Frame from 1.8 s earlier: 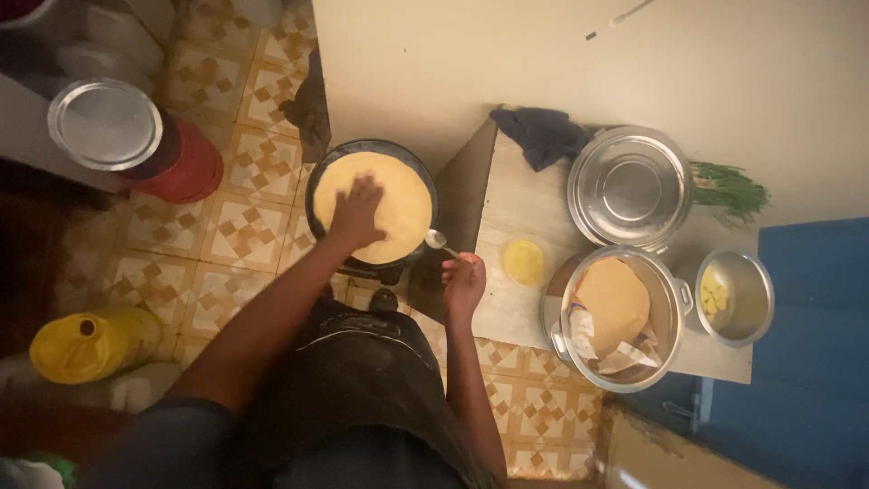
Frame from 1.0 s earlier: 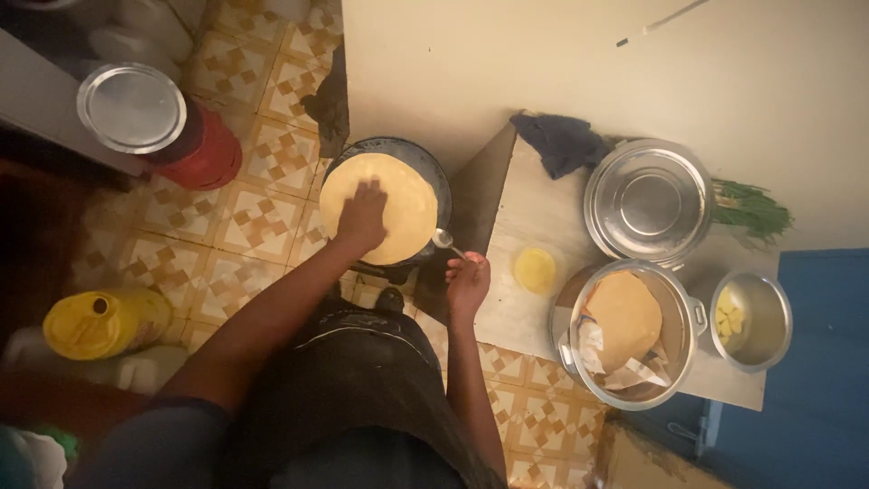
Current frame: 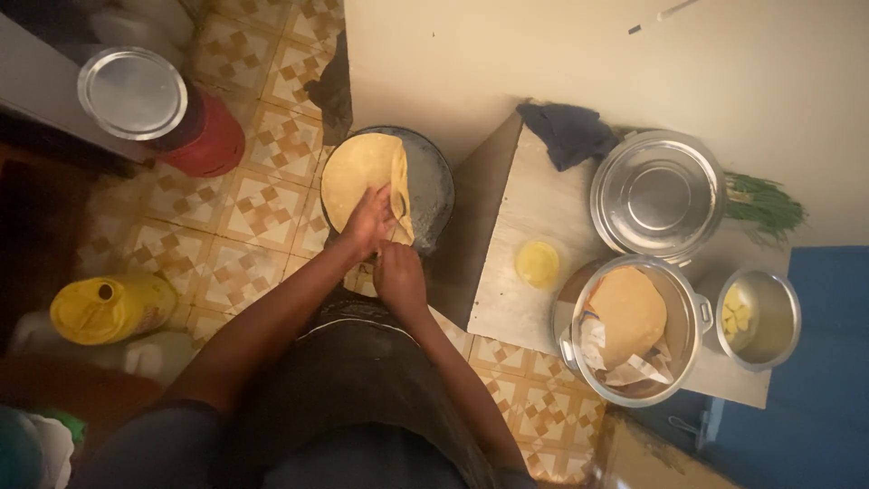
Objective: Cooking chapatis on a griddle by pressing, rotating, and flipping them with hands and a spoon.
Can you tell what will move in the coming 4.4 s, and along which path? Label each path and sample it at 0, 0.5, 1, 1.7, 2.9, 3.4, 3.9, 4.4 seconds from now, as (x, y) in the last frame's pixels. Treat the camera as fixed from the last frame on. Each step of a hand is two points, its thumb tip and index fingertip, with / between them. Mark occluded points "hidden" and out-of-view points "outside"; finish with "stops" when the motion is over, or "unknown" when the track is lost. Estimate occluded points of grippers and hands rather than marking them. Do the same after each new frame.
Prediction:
metal spoon: (390, 228) (449, 217) (461, 231) (527, 270) stops
left hand: (370, 190)/(392, 184) (422, 205)/(418, 176) (425, 212)/(418, 174) (385, 226)/(386, 176) (192, 369)/(208, 364) (202, 358)/(217, 360) (264, 411)/(266, 417) (253, 401)/(256, 403)
right hand: (379, 255)/(381, 251) (461, 232)/(452, 233) (480, 253)/(468, 251) (494, 318)/(517, 326) (324, 202)/(313, 172) (323, 186)/(330, 152) (352, 166)/(380, 145) (343, 187)/(343, 152)

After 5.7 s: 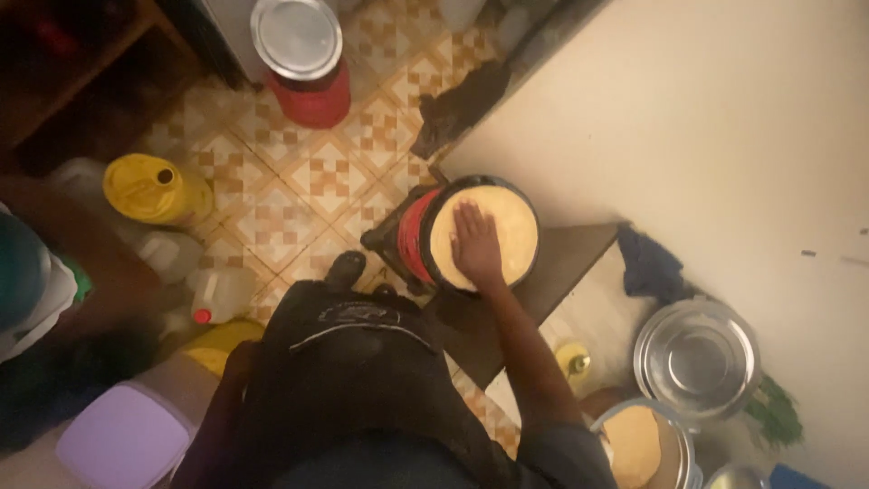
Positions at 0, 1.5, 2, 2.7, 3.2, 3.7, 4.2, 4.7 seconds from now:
metal spoon: (576, 367) (576, 367) (576, 367) (576, 367) (560, 392) (581, 393) (543, 402) (493, 307)
round pale chapati: (483, 238) (481, 248) (476, 245) (481, 237) (493, 247) (487, 247) (483, 249) (496, 257)
left hand: (269, 355)/(267, 354) (264, 345)/(259, 339) (258, 361)/(257, 362) (294, 274)/(298, 272) (477, 275)/(489, 247) (468, 275)/(490, 244) (460, 272)/(490, 246) (464, 254)/(479, 240)
right hand: (453, 234)/(455, 208) (456, 224)/(489, 212) (448, 233)/(467, 203) (467, 224)/(501, 218) (543, 420)/(548, 429) (557, 411)/(557, 413) (542, 415)/(546, 415) (497, 316)/(502, 312)

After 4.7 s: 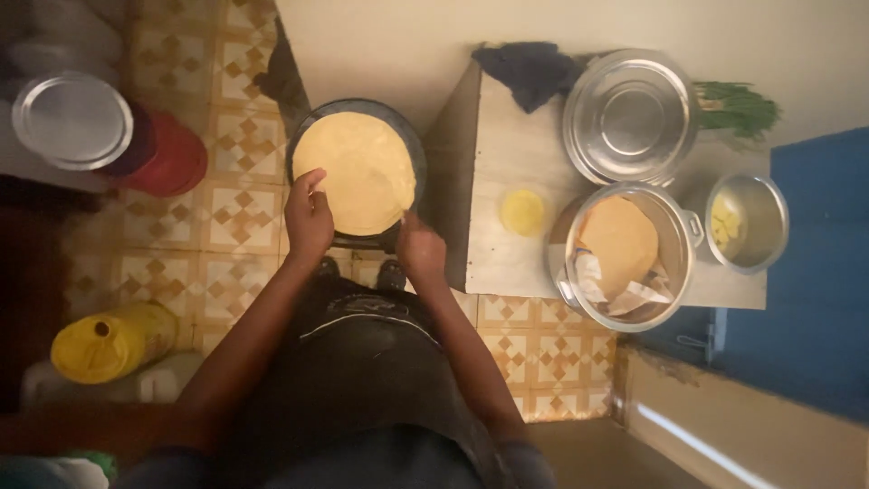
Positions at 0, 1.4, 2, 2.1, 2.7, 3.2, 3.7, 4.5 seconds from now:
metal spoon: (406, 215) (348, 183) (438, 190) (436, 192) (387, 207) (407, 218) (433, 202) (374, 213)
round pale chapati: (353, 173) (319, 165) (354, 160) (354, 164) (344, 169) (347, 174) (347, 175) (324, 177)
left hand: (317, 194)/(321, 170) (307, 186)/(321, 176) (365, 192)/(358, 144) (362, 180)/(355, 147) (331, 168)/(339, 157) (368, 180)/(350, 160) (370, 192)/(347, 162) (315, 174)/(346, 165)
right hand: (402, 221)/(407, 214) (359, 233)/(367, 209) (448, 214)/(443, 210) (447, 214)/(443, 208) (383, 218)/(379, 217) (403, 231)/(403, 233) (447, 227)/(440, 221) (372, 238)/(379, 213)

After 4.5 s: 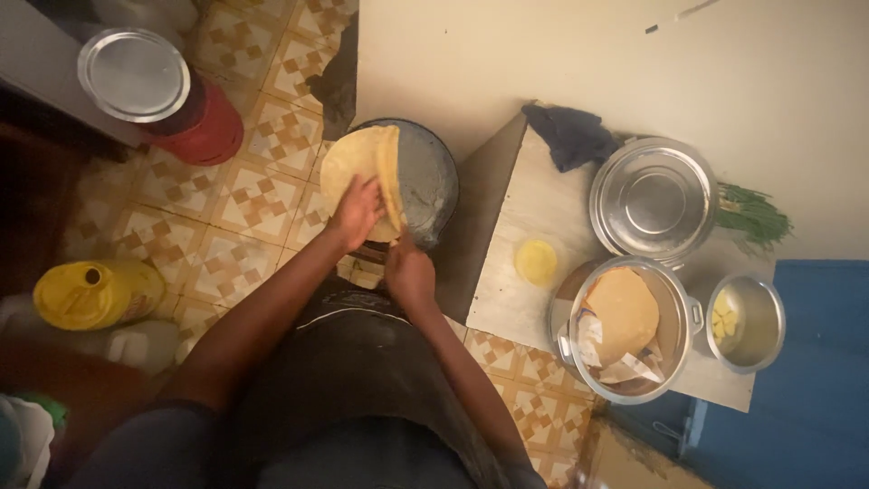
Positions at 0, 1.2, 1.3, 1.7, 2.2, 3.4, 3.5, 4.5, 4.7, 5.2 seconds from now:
metal spoon: (403, 224) (390, 215) (378, 198) (431, 232) (535, 274) (533, 264) stops
round pale chapati: (364, 179) (366, 165) (356, 170) (382, 177) (391, 177) (391, 190) (391, 189) (389, 195) (387, 195) (393, 200)
left hand: (356, 175)/(385, 174) (342, 165)/(367, 168) (334, 164)/(363, 164) (396, 190)/(380, 173) (390, 209)/(395, 163) (175, 355)/(172, 355) (187, 354)/(184, 359) (288, 217)/(300, 207) (383, 218)/(364, 193) (373, 201)/(374, 197)
right hand: (395, 246)/(407, 225) (381, 237)/(390, 212) (371, 244)/(381, 221) (421, 259)/(425, 243) (519, 301)/(528, 290) (359, 203)/(376, 171) (357, 202)/(377, 170) (383, 180)/(377, 174) (393, 180)/(384, 174) (386, 157)/(374, 154)

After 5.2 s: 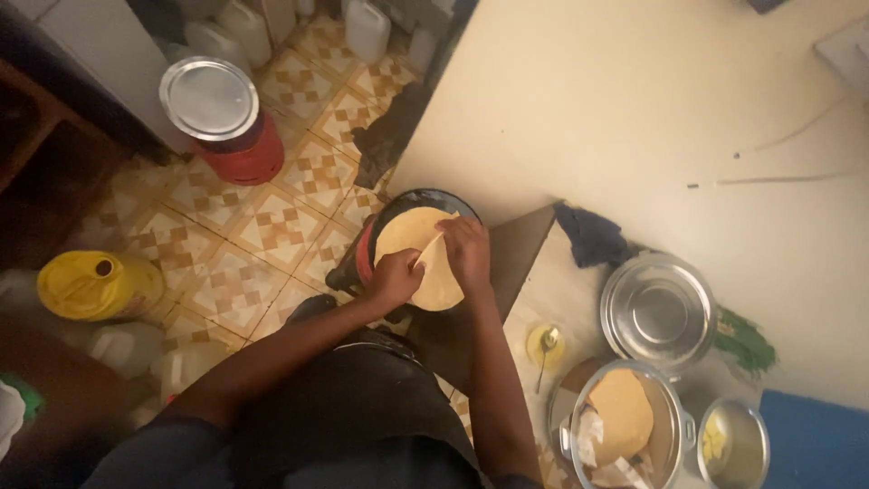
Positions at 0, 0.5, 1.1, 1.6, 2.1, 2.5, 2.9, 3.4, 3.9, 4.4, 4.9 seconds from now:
round pale chapati: (440, 268) (433, 263) (473, 273) (458, 274) (426, 245) (426, 248) (428, 240) (433, 236) (426, 236) (437, 243) (434, 237)
left hand: (420, 265)/(421, 261) (418, 256)/(419, 248) (447, 265)/(457, 257) (427, 250)/(441, 244) (432, 207)/(436, 206) (415, 210)/(426, 198) (390, 195)/(390, 181) (217, 314)/(217, 305) (230, 358)/(228, 343) (193, 374)/(211, 361) (219, 365)/(225, 359)
right hand: (444, 231)/(435, 227) (446, 224)/(437, 221) (502, 265)/(496, 255) (487, 277)/(485, 266) (472, 233)/(471, 226) (466, 239)/(471, 226) (423, 246)/(429, 219) (404, 234)/(417, 206) (400, 232)/(408, 208) (411, 235)/(422, 209) (415, 226)/(427, 203)

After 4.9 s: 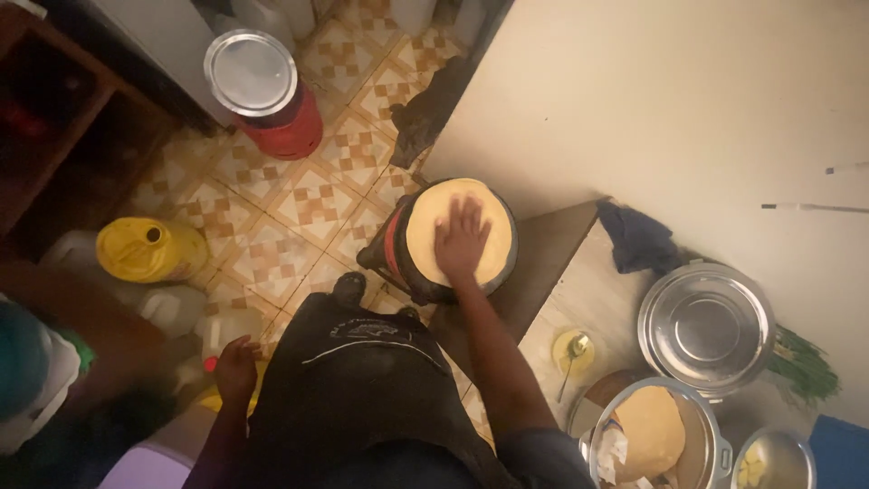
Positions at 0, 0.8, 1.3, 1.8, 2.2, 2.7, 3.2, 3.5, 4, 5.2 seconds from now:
left hand: (242, 343)/(249, 337) (264, 363)/(266, 358) (268, 373)/(266, 379) (268, 367)/(269, 359) (266, 372)/(263, 364) (267, 368)/(265, 356) (270, 364)/(269, 356) (262, 370)/(265, 374) (270, 354)/(273, 355) (302, 279)/(304, 280)
right hand: (439, 221)/(455, 197) (423, 229)/(438, 198) (426, 235)/(433, 204) (430, 228)/(456, 202) (430, 237)/(446, 210) (432, 231)/(452, 205) (425, 240)/(431, 210) (428, 226)/(451, 203) (431, 230)/(450, 205) (443, 233)/(476, 215)

